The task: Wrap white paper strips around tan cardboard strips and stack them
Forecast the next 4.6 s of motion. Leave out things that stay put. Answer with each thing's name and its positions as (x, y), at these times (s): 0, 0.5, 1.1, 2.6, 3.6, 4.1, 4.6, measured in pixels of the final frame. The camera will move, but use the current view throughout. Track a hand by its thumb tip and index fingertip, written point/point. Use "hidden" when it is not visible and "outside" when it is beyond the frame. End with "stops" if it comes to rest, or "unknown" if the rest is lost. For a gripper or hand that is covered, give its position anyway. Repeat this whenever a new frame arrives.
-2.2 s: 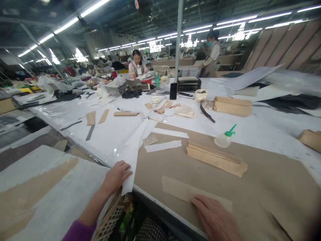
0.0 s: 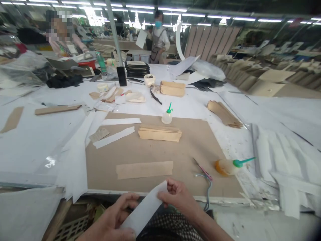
white paper strip: (144, 211) (144, 176) (144, 172) stops
left hand: (133, 234)/(141, 206) (131, 175)/(127, 168) (132, 170)/(127, 166) (122, 168)/(123, 163) (122, 178)/(130, 173) (117, 181)/(128, 173) (164, 177)/(167, 173)
right hand: (157, 194)/(159, 193) (172, 172)/(174, 175) (169, 169)/(173, 170) (167, 166)/(171, 170) (170, 169)/(164, 169) (175, 165)/(171, 169) (183, 177)/(175, 172)

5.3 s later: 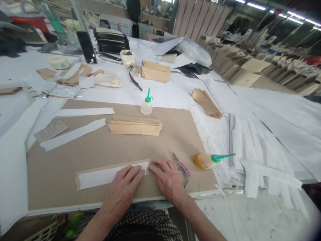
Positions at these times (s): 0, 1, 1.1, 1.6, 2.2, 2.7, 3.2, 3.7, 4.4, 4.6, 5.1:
left hand: (136, 181)/(143, 171) (137, 181)/(144, 171) (137, 181)/(144, 171) (139, 186)/(144, 174) (139, 186)/(144, 175) (140, 186)/(143, 177) (139, 185)/(144, 177) (136, 174)/(144, 168) stops
right hand: (158, 173)/(149, 167) (156, 173)/(144, 170) (155, 173)/(144, 170) (152, 176)/(145, 170) (156, 171)/(146, 169) (153, 171)/(145, 173) (154, 173)/(146, 176) (157, 170)/(147, 167) (154, 166)/(147, 161) (154, 165)/(147, 161) (150, 166)/(147, 164)

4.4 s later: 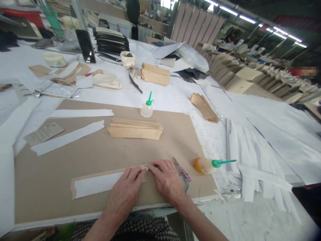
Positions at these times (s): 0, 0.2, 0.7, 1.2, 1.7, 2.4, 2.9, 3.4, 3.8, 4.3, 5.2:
left hand: (137, 179)/(146, 170) (137, 179)/(146, 169) (137, 179)/(145, 171) (138, 179)/(145, 174) (139, 180)/(146, 172) (139, 180)/(146, 172) (137, 178)/(143, 171) (79, 180)/(77, 180) (79, 183)/(81, 177) (65, 189)/(74, 169) (62, 203)/(72, 191)
right hand: (155, 171)/(147, 166) (155, 170)/(148, 166) (150, 171)/(147, 169) (156, 177)/(147, 173) (158, 176)/(148, 170) (156, 174)/(147, 167) (151, 175)/(146, 170) (148, 170)/(148, 171) (98, 201)/(88, 197) (88, 197)/(80, 194) (87, 200)/(77, 197)

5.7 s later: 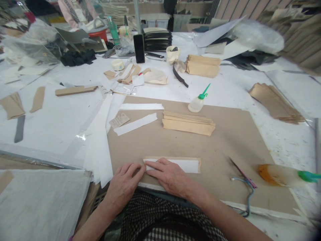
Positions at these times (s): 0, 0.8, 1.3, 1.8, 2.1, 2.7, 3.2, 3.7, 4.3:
left hand: (138, 176)/(145, 167) (136, 173)/(145, 167) (137, 172)/(145, 164) (139, 168)/(144, 165) (143, 162)/(143, 161) (142, 164)/(144, 160) (140, 164)/(143, 162) (141, 167)/(145, 163) (143, 169)/(147, 165)
right hand: (156, 176)/(147, 173) (155, 178)/(145, 169) (154, 178)/(145, 169) (153, 174)/(145, 164) stops

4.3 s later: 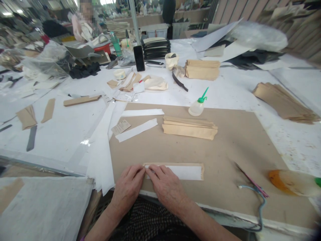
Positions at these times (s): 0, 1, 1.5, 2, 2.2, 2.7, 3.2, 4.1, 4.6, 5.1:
white paper strip: (174, 172) (177, 171) (169, 173) (162, 175) (171, 180) (175, 182) (174, 180) (168, 182) (171, 183) (180, 185)
tan cardboard strip: (174, 171) (177, 168) (169, 170) (161, 171) (170, 178) (174, 180) (174, 178) (167, 180) (171, 181) (180, 183)
right hand: (153, 180)/(146, 169) (159, 177)/(148, 174) unknown

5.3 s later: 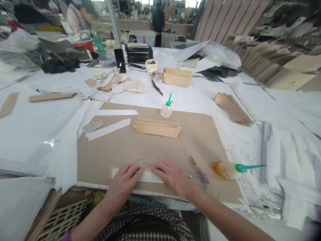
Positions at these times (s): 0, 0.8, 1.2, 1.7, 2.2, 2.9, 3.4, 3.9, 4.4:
left hand: (135, 177)/(143, 169) (122, 177)/(126, 172) (151, 174)/(153, 172) (162, 173)/(164, 170) (164, 171)/(164, 171) (164, 173)/(167, 172) (161, 177)/(167, 173) (163, 174)/(165, 169) (159, 179)/(164, 173)
right hand: (156, 175)/(153, 172) (158, 177)/(156, 173) (159, 174)/(158, 171) (167, 183)/(163, 176) (167, 184)/(163, 175) (168, 184)/(164, 176) (176, 184)/(169, 176) (173, 183)/(168, 170) (166, 181)/(163, 172)

